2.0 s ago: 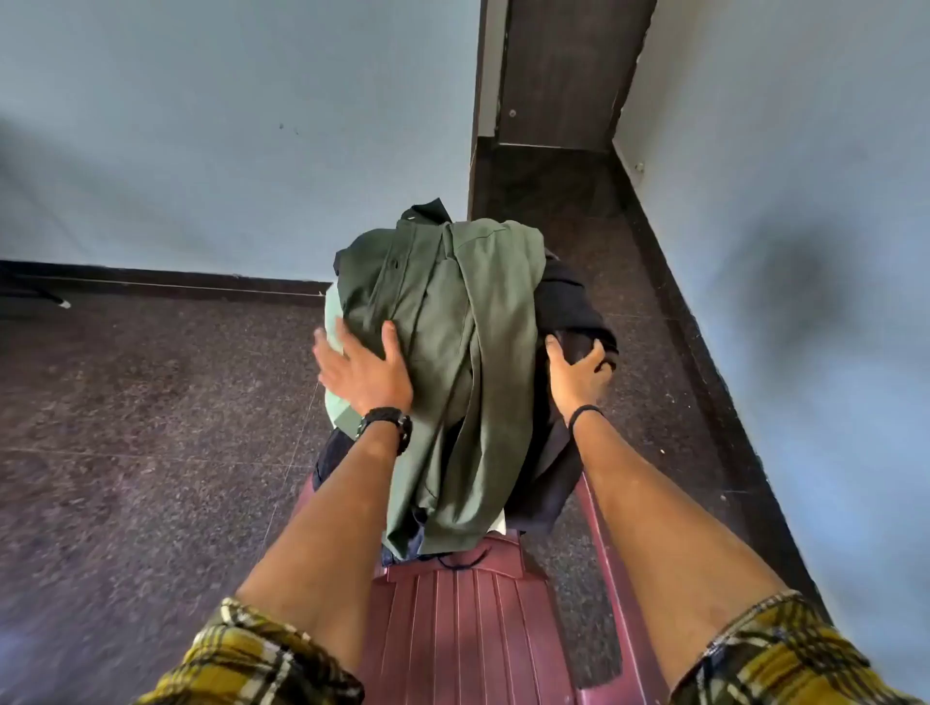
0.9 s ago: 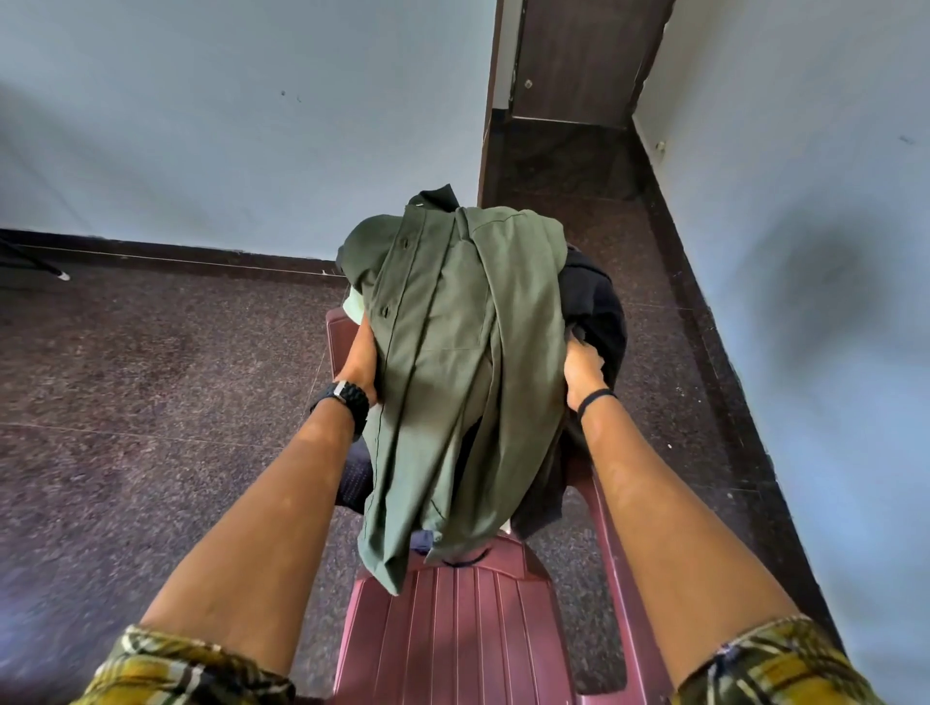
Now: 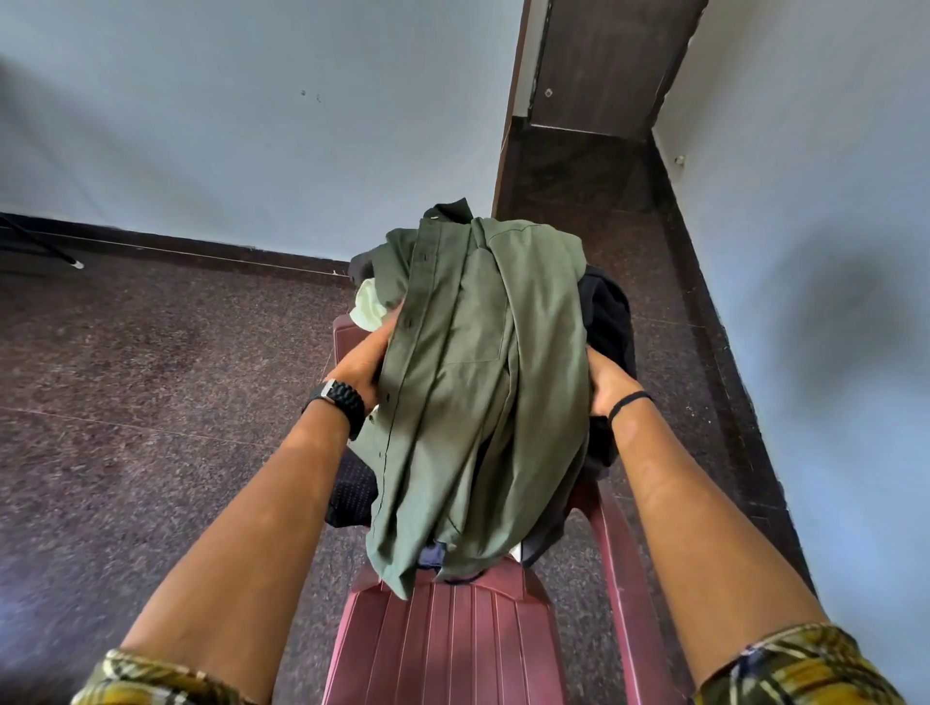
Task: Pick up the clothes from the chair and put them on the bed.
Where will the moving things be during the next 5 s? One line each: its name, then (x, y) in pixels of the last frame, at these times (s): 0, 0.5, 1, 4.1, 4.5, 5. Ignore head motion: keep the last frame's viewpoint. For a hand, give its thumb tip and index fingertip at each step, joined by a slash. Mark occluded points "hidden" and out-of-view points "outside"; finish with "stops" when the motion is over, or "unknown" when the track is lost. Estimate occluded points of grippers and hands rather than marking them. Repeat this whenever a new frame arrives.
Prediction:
olive green button-up shirt: (477, 378) (472, 379) (479, 380) outside outside outside
pile of dark clothes: (603, 334) (601, 354) (600, 320) outside outside outside
left hand: (416, 311)/(435, 326) (408, 330)/(427, 339) (395, 327)/(414, 323) outside outside outside
right hand: (561, 327)/(540, 358) (568, 337)/(537, 342) (559, 300)/(539, 309) outside outside outside

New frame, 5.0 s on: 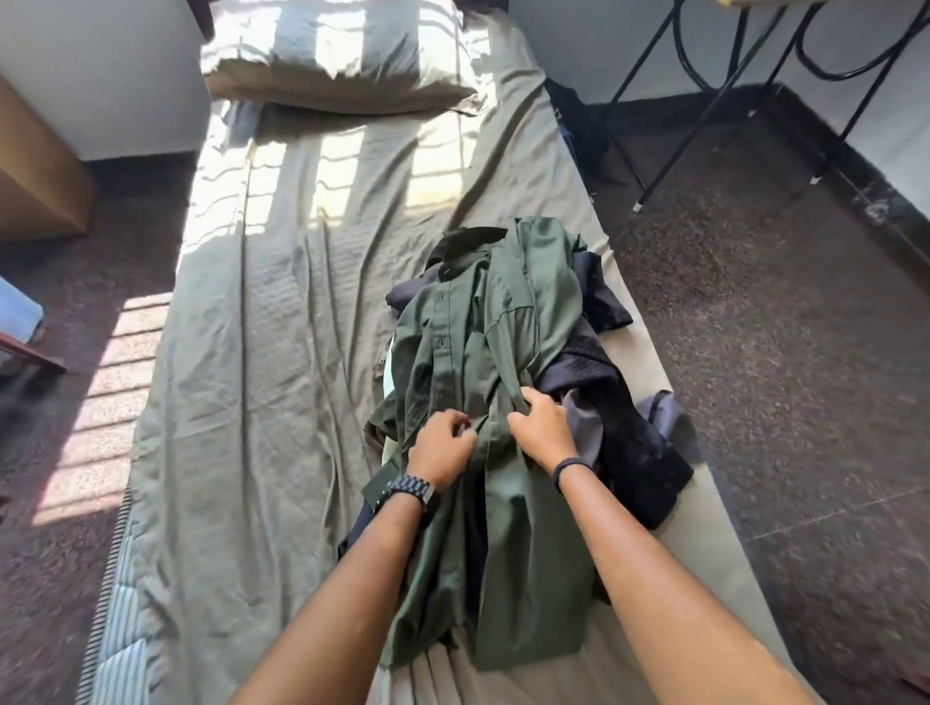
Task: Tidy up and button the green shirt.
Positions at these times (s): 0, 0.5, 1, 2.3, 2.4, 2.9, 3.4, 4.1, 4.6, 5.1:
olive green button-up shirt: (491, 422) (483, 423) (483, 424) (447, 306) (442, 301) (452, 329) (498, 312) hidden hidden hidden
pile of dark clothes: (593, 400) (593, 400) (593, 400) (541, 293) hidden hidden hidden hidden hidden hidden
left hand: (472, 431)/(464, 412) (471, 490)/(455, 492) (466, 455)/(455, 452) (438, 340)/(410, 295) (468, 343)/(466, 311) (472, 391)/(483, 371) (631, 286)/(695, 214) unknown
right hand: (520, 419)/(522, 394) (542, 405)/(552, 421) (542, 467)/(531, 451) (532, 343)/(576, 327) (521, 316)/(543, 302) (498, 371)/(504, 362) (797, 291)/(768, 297) unknown

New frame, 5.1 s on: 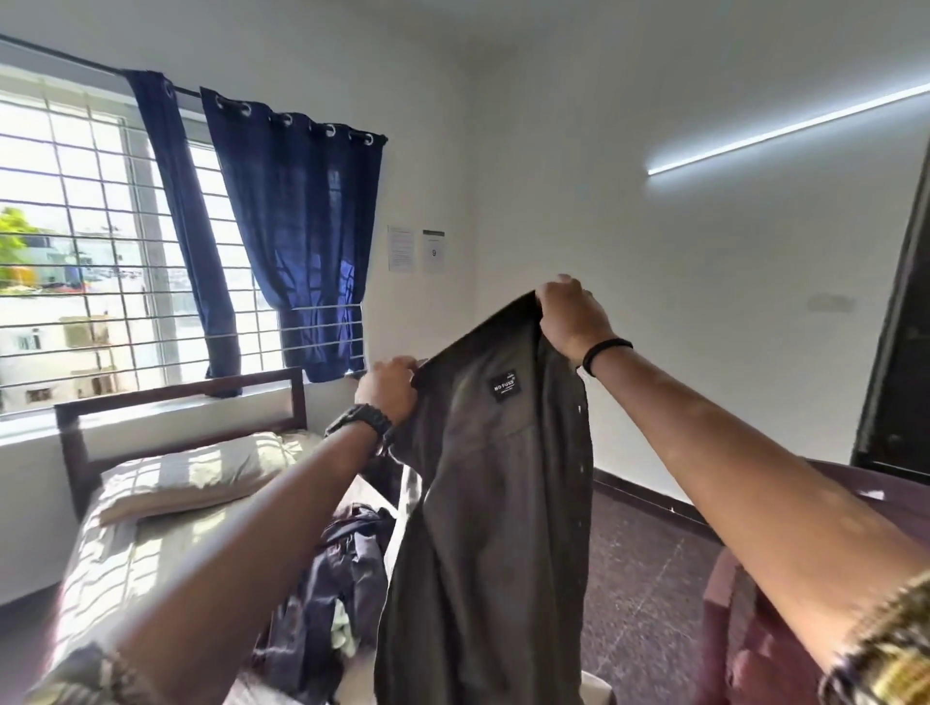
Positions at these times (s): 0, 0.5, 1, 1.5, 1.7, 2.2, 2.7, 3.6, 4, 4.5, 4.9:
olive green button-up shirt: (494, 509) (549, 527) (546, 554) (546, 533) (578, 542) (607, 451) outside (456, 665) (457, 699) (460, 704) (451, 702)
left hand: (403, 382)/(421, 365) (513, 415)/(496, 403) (483, 395)/(492, 394) (517, 322)/(494, 320) (524, 294)/(516, 304) (489, 195)/(500, 200) (428, 510)/(427, 516) (442, 597)/(441, 596) (430, 663)/(434, 660) (446, 667)/(444, 670) (442, 674)/(443, 671)
right hand: (560, 310)/(547, 304) (572, 315)/(535, 303) (643, 322)/(636, 314) (675, 361)/(665, 363) (672, 357)/(699, 365) (658, 198)/(648, 210) (508, 539)/(493, 533) (473, 597)/(471, 590) (465, 675)/(472, 670) (465, 666)/(465, 666) (453, 667)/(452, 666)

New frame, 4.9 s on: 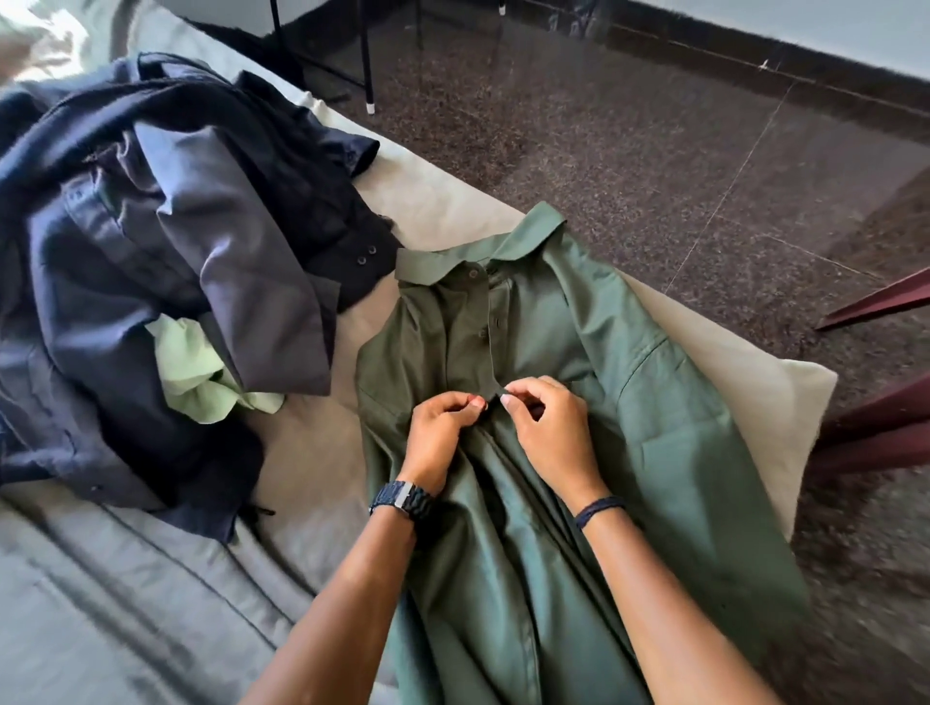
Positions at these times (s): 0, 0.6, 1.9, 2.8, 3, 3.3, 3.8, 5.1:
olive green button-up shirt: (516, 458) (514, 471) (524, 497) (525, 532) (523, 545) (526, 553) (522, 560) (531, 552)
left hand: (483, 405)/(487, 406) (493, 393)/(496, 404) (515, 427)/(504, 408) (521, 444)/(517, 437) (534, 453)/(531, 472) (548, 469)/(556, 487) (549, 475)/(558, 489) (532, 468)/(538, 482)
right hand: (508, 396)/(504, 393) (509, 396)/(503, 394) (548, 455)/(554, 453) (561, 482)/(552, 464) (564, 469)/(579, 449) (568, 480)/(573, 466) (559, 480)/(563, 472) (549, 484)/(557, 462)

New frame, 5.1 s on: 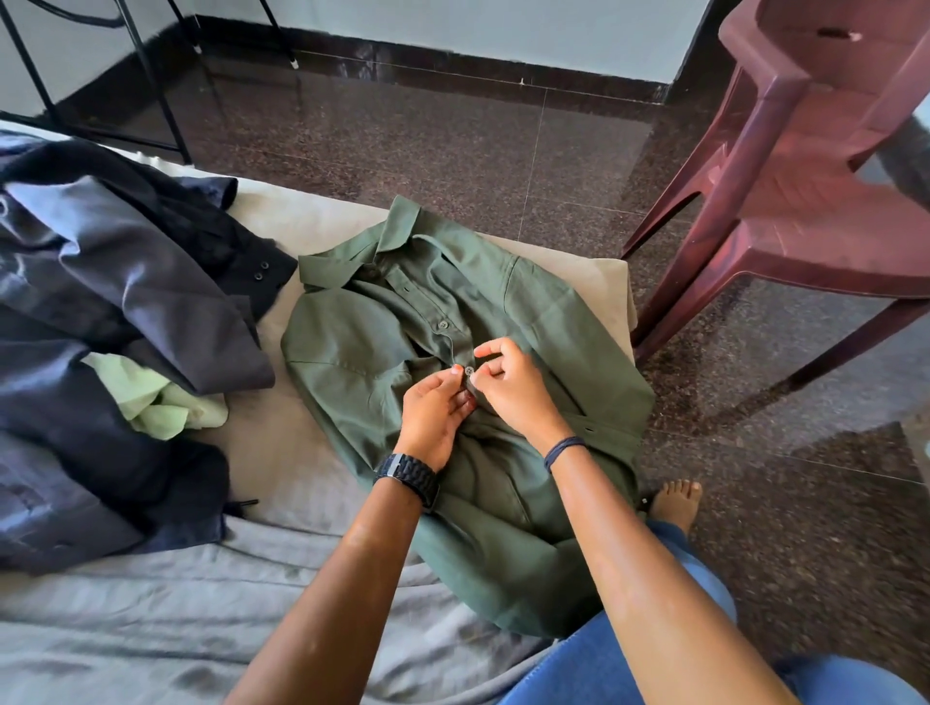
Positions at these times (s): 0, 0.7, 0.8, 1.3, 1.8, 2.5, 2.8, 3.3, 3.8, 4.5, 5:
olive green button-up shirt: (480, 429) (484, 425) (485, 427) (479, 416) (492, 433) (461, 407) (462, 411) stops
left hand: (459, 373)/(466, 375) (477, 408)/(470, 391) (483, 416)/(476, 400) (473, 454)/(479, 427) (517, 387)/(505, 368) (518, 409)/(507, 412) (522, 415)/(506, 421) (523, 403)/(521, 420) (517, 408)/(526, 420) (519, 411)/(525, 427) (522, 402)/(530, 421)
right hand: (475, 375)/(474, 359) (515, 405)/(512, 397) (529, 416)/(529, 411) (530, 420)/(531, 417) (559, 385)/(564, 383) (536, 402)/(544, 405) (539, 405)/(544, 411) (549, 397)/(556, 404) (531, 402)/(535, 412) (542, 406)/(534, 418) (533, 409)/(531, 407)

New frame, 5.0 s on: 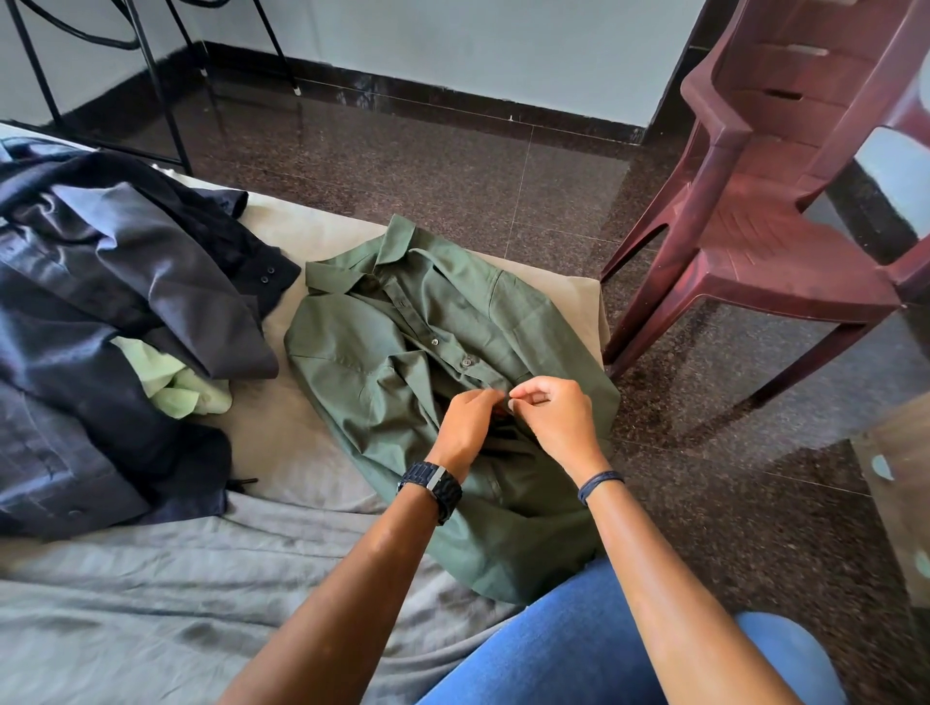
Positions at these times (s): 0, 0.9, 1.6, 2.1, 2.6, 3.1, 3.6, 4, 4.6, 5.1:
olive green button-up shirt: (448, 407) (451, 404) (451, 407) (446, 407) (464, 362) (473, 391) (477, 404) (473, 411) (474, 417) (474, 419)
left hand: (502, 394)/(508, 410) (505, 386)/(500, 365) (505, 435)/(506, 425) (488, 380)/(487, 382) (418, 219)/(414, 219) (481, 330)/(474, 323) (486, 339)/(486, 335) (500, 352)/(498, 349) (488, 350)/(493, 345) (492, 350)/(500, 354)
right hand: (512, 400)/(510, 398) (550, 426)/(552, 423) (549, 417)/(547, 413) (523, 380)/(528, 387) (478, 219)/(480, 223) (490, 307)/(491, 303) (500, 324)/(494, 325) (506, 350)/(505, 334) (510, 349)/(513, 337) (498, 357)/(519, 338)

